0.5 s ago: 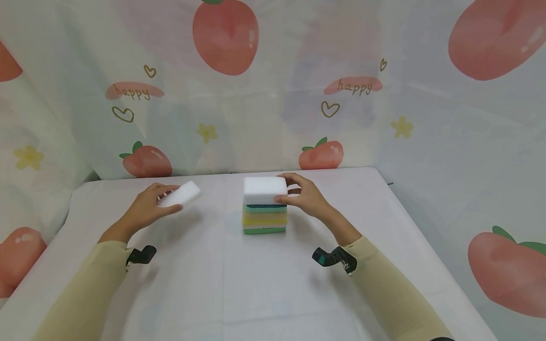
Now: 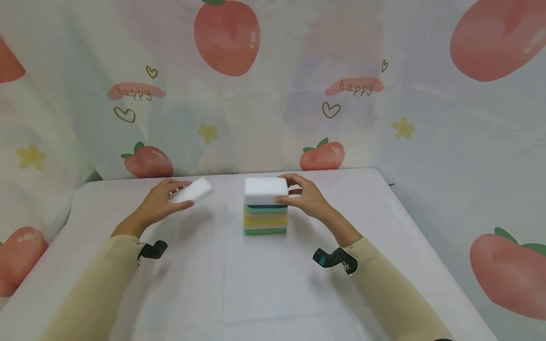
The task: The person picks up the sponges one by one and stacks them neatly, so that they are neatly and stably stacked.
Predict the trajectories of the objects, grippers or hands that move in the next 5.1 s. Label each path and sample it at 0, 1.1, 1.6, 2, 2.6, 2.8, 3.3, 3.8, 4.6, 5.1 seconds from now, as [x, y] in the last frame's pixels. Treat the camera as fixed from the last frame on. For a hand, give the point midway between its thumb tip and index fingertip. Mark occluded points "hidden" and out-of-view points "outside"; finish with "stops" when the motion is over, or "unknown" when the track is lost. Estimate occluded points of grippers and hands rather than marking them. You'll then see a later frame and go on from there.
white sponge: [192, 191] [214, 176] [223, 172] [234, 170] [251, 171] [256, 172] [263, 175] [264, 180] stops
left hand: [203, 193] [224, 178] [232, 173] [244, 172] [260, 172] [265, 173] [273, 177] stops

